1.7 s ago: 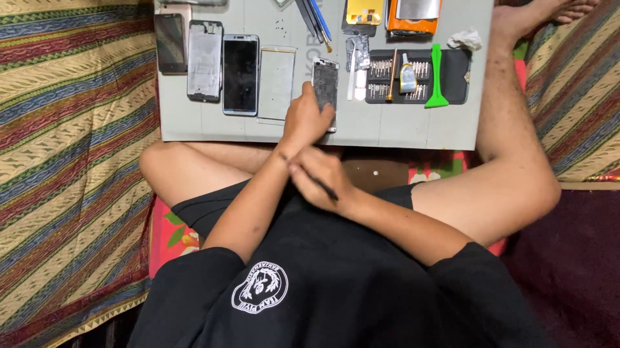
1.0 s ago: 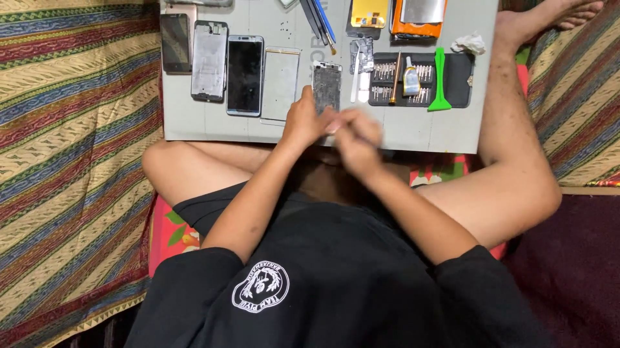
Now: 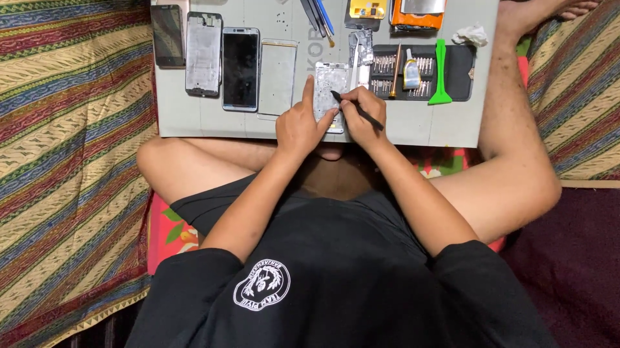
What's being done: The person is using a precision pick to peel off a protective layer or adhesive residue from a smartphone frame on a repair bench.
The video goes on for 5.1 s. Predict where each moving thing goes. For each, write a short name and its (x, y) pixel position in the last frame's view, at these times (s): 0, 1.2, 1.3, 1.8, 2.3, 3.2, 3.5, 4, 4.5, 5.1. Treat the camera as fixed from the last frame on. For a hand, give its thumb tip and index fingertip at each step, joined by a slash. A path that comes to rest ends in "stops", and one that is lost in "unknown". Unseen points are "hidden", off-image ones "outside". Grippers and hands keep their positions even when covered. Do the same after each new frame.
black plastic pry pick: (357, 110) (357, 109) (354, 110) (369, 113) (473, 33) (329, 99) (326, 98) (328, 88) (333, 104) (403, 66)
crumpled white tissue: (470, 36) (470, 36) (470, 36) (470, 36) (464, 41) hidden hidden hidden hidden (421, 52)
left hand: (334, 110)/(308, 79) (334, 111)/(314, 80) (334, 111)/(314, 80) (334, 111)/(313, 81) (332, 111)/(309, 78) (332, 114)/(306, 78) (334, 115)/(308, 77) (337, 113)/(312, 79) (332, 138)/(316, 80) (332, 139)/(313, 77)
right hand: (345, 100)/(342, 99) (342, 99)/(340, 99) (343, 98)/(341, 99) (351, 101)/(348, 110) (471, 44)/(480, 38) (337, 96)/(339, 91) (340, 95)/(341, 91) (348, 87)/(346, 81) (353, 98)/(349, 97) (411, 61)/(418, 45)

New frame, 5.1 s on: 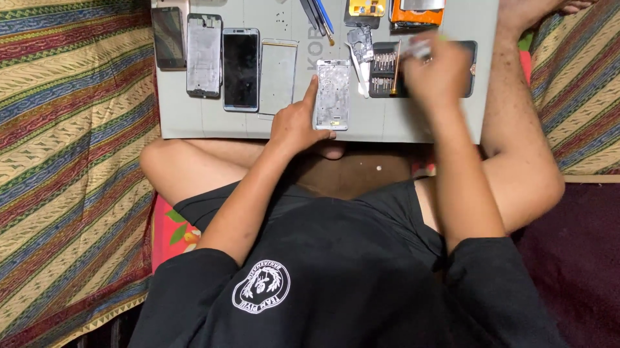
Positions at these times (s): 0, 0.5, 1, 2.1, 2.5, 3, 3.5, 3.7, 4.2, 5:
black plastic pry pick: (401, 63) (478, 19) (350, 98) (374, 97) (362, 86) (343, 81) (332, 79) (334, 75) (329, 73) (329, 76)
crumpled white tissue: (418, 48) (468, 22) stops
right hand: (408, 58)/(415, 42) (459, 17)/(489, 1) (339, 90)/(342, 86) (365, 80)/(354, 88) (353, 97)/(352, 88) (349, 97)/(348, 77) (348, 90)/(341, 77) stops

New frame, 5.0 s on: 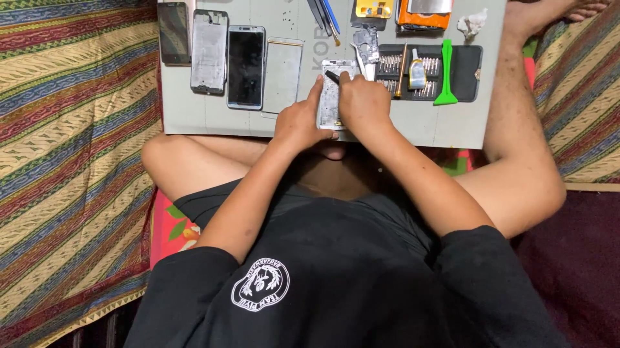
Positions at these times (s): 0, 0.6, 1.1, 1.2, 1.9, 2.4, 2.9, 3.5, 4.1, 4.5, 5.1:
black plastic pry pick: (333, 77) (332, 88) (329, 84) (329, 80) (329, 89) (328, 104) (326, 103) (325, 94) (327, 88) (328, 90) (326, 96)
left hand: (332, 136)/(318, 80) (336, 134)/(318, 81) (334, 133)/(319, 80) (334, 132)/(318, 79) (328, 131)/(318, 81) (327, 130)/(318, 80) (328, 128)/(318, 80) (322, 126)/(318, 80) (321, 129)/(318, 81) (324, 130)/(318, 82) (327, 130)/(318, 82)
right hand: (353, 88)/(349, 81) (351, 95)/(339, 90) (348, 93)/(335, 80) (346, 90)/(335, 79) (344, 99)/(335, 85) (343, 123)/(334, 104) (332, 124)/(334, 105) (334, 113)/(335, 92) (337, 103)/(338, 86) (339, 104)/(338, 89) (338, 112)/(335, 95)

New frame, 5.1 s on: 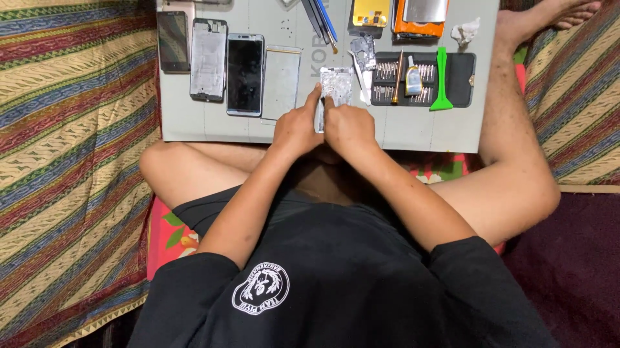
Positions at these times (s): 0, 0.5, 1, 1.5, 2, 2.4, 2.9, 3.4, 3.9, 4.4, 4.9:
black plastic pry pick: (324, 102) (323, 107) (322, 97) (324, 89) (324, 90) (323, 115) (323, 112) (323, 98) (324, 86) (326, 87) (342, 117)
right hand: (336, 117)/(332, 100) (332, 122)/(331, 107) (330, 114)/(331, 95) (334, 105)/(333, 87) (332, 105)/(333, 88) (335, 130)/(332, 113) (332, 130)/(332, 108) (332, 112)/(333, 94) (334, 99)/(334, 83) (336, 98)/(335, 86) (351, 130)/(349, 117)

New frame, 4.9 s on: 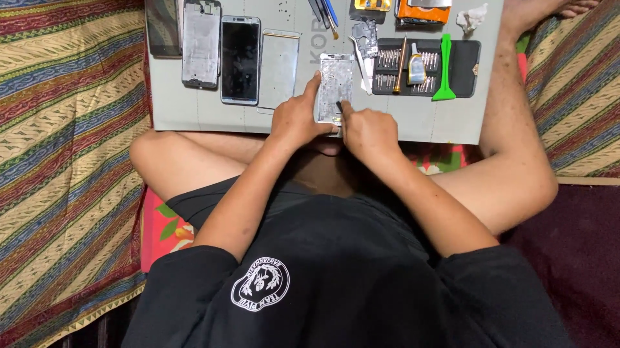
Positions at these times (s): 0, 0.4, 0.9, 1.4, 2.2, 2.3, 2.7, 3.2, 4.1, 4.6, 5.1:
black plastic pry pick: (340, 107) (336, 96) (336, 92) (342, 99) (372, 90) (373, 89) (369, 90) (358, 94) (352, 104) stops
right hand: (349, 120)/(347, 107) (347, 112)/(344, 93) (348, 106)/(346, 88) (346, 113)/(344, 89) (361, 93)/(351, 93) (363, 95)/(354, 92) (354, 94)/(349, 92) (342, 99)/(340, 97) (334, 103)/(335, 106) stops

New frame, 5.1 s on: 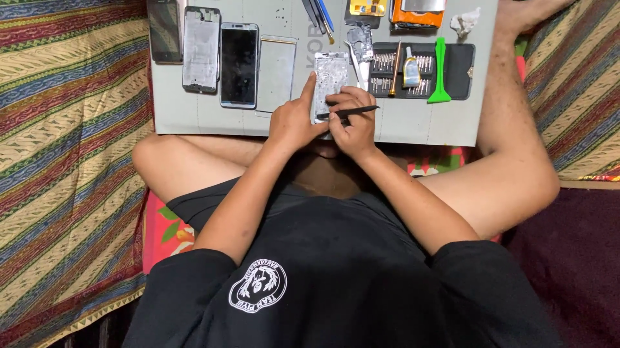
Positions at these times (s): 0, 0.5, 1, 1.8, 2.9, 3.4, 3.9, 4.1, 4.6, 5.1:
black plastic pry pick: (349, 111) (351, 109) (355, 108) (353, 109) (351, 123) (344, 126) (346, 127) (353, 123) (347, 125) (351, 119)

